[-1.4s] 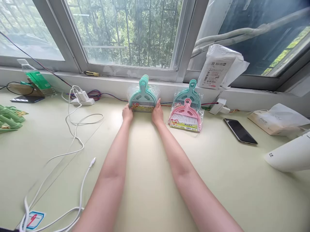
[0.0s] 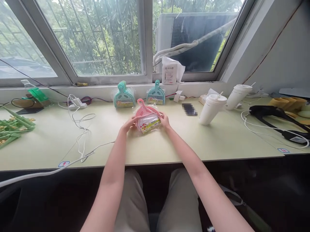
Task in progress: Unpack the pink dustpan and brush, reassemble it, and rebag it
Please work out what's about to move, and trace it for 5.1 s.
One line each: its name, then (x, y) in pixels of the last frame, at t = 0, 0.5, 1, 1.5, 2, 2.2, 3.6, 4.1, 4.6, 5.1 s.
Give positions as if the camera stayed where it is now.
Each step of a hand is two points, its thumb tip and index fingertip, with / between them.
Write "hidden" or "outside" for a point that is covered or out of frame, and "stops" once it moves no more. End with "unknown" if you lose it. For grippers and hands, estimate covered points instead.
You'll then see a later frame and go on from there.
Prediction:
pink dustpan: (146, 118) (141, 112) (140, 112) (143, 112) (146, 113) (148, 113) (149, 119) (154, 125) stops
pink hand brush with white bristles: (145, 114) (139, 111) (138, 110) (142, 111) (144, 111) (145, 112) (146, 118) (152, 120) stops
colorful paper label card: (150, 126) (151, 130) (158, 116) stops
clear plastic bag: (147, 119) (140, 114) (139, 113) (143, 114) (144, 114) (145, 114) (114, 118) stops
left hand: (141, 118)/(142, 120) (136, 116)/(138, 114) (137, 116)/(138, 113) (141, 116)/(139, 110) (143, 117)/(142, 112) (140, 114)/(144, 113) (139, 113)/(143, 118) (147, 115)/(152, 117) (148, 118)/(150, 114) (149, 119)/(149, 115)
right hand: (158, 117)/(158, 113) (151, 119)/(153, 119) (169, 113)/(166, 111) (160, 116)/(156, 112) (157, 115)/(156, 115) (157, 115)/(158, 114) (157, 113)/(157, 111) (157, 114)/(155, 118) (152, 118)/(154, 118) (152, 116)/(154, 116)

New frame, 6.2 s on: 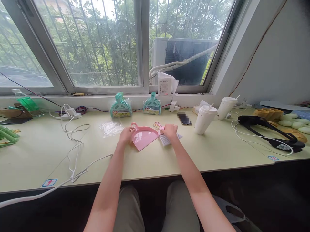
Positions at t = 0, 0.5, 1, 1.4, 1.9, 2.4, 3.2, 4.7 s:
pink dustpan: (144, 137) (144, 137) (158, 143) (159, 144) (161, 140) (160, 139) (160, 138) (153, 133)
pink hand brush with white bristles: (164, 134) (164, 134) (156, 139) (156, 141) (158, 138) (158, 137) (158, 136) (151, 131)
left hand: (135, 130)/(135, 130) (130, 126)/(130, 130) (146, 132)/(144, 134) (144, 136)/(146, 131) (148, 138)/(148, 134) (145, 136)/(148, 136) (147, 137)/(148, 136) (153, 132)/(155, 127)
right hand: (163, 129)/(165, 130) (163, 129)/(166, 130) (152, 134)/(153, 135) (152, 137)/(153, 136) (155, 136)/(154, 135) (155, 135)/(154, 135) (154, 136)/(154, 135) (151, 126)/(151, 126)

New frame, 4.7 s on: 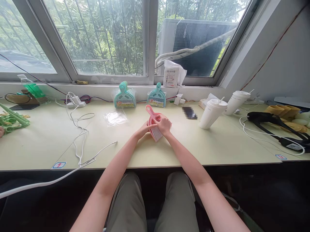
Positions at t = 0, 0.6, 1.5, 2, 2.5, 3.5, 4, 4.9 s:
pink dustpan: (156, 125) (134, 115) (142, 118) (144, 116) (146, 116) (151, 117) (150, 122) (149, 118)
pink hand brush with white bristles: (155, 123) (131, 114) (139, 116) (142, 114) (144, 114) (149, 115) (147, 121) (147, 116)
colorful paper label card: hidden (158, 123) (159, 121) (152, 118) (152, 120) (156, 119) (155, 122) (153, 120)
clear plastic bag: (116, 117) (116, 117) (116, 117) (116, 117) (116, 117) (116, 119) (124, 121) (131, 107)
left hand: (157, 124)/(158, 119) (132, 117)/(129, 114) (141, 120)/(137, 115) (146, 119)/(142, 116) (148, 122)/(143, 115) (126, 123)/(123, 118) (132, 123)/(133, 120) (138, 115)/(136, 110)
right hand: (154, 118)/(155, 118) (163, 123)/(157, 125) (160, 118)/(160, 117) (146, 122)/(148, 116) (151, 118)/(154, 112) (157, 119)/(157, 118) (156, 122)/(156, 120) (152, 120)/(153, 119)

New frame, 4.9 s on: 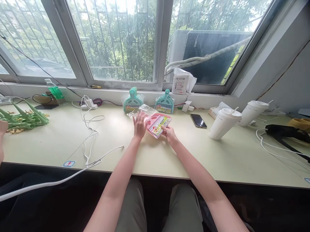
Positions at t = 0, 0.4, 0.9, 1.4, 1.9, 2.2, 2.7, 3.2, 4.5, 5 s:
pink dustpan: (157, 124) (156, 121) (158, 120) (159, 118) (162, 116) (162, 115) (160, 116) (163, 115) (161, 115) (160, 115)
pink hand brush with white bristles: (155, 122) (154, 119) (156, 117) (156, 116) (160, 114) stops
colorful paper label card: (161, 126) (162, 124) (163, 122) (165, 122) (167, 122) (168, 121) (166, 121) (168, 120) (165, 122) (164, 122)
clear plastic bag: (140, 113) (142, 111) (150, 112) (154, 114) (157, 114) (159, 114) stops
left hand: (146, 121)/(145, 115) (145, 117)/(144, 114) (153, 122)/(154, 117) (157, 126)/(159, 121) unknown
right hand: (160, 126)/(161, 125) (161, 124)/(162, 123) (162, 123)/(163, 122) (163, 122)/(164, 121) (165, 122)/(166, 122) (166, 122)/(166, 122) (164, 123)/(164, 122) (166, 122)/(166, 122) (166, 122)/(166, 121) (163, 124)/(164, 122)

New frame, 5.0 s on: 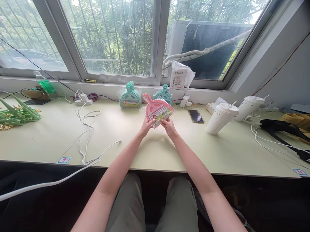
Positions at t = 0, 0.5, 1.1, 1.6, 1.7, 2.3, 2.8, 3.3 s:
pink dustpan: (157, 110) (157, 111) (157, 111) (156, 112) (156, 112) (148, 113) (152, 117) (154, 117)
pink hand brush with white bristles: (155, 108) (156, 108) (155, 109) (154, 110) (155, 110) (147, 111) (151, 114) (152, 114)
colorful paper label card: (162, 117) (161, 117) (161, 118) (161, 118) (161, 119) (152, 118) (154, 121) (155, 122)
clear plastic bag: (157, 110) (157, 110) (157, 112) (156, 113) (156, 113) (148, 114) (152, 118) (154, 117)
left hand: (157, 119)/(154, 111) (156, 119)/(153, 110) (156, 119)/(152, 110) (155, 120)/(151, 111) (156, 120)/(151, 111) (145, 118)/(145, 115) (147, 122)/(147, 120) (150, 123)/(150, 121)
right hand: (160, 119)/(162, 117) (160, 119)/(161, 117) (159, 120)/(160, 117) (161, 119)/(161, 118) (162, 119)/(162, 117) (172, 120)/(166, 113) (166, 117)/(166, 118) (166, 119)/(167, 114)

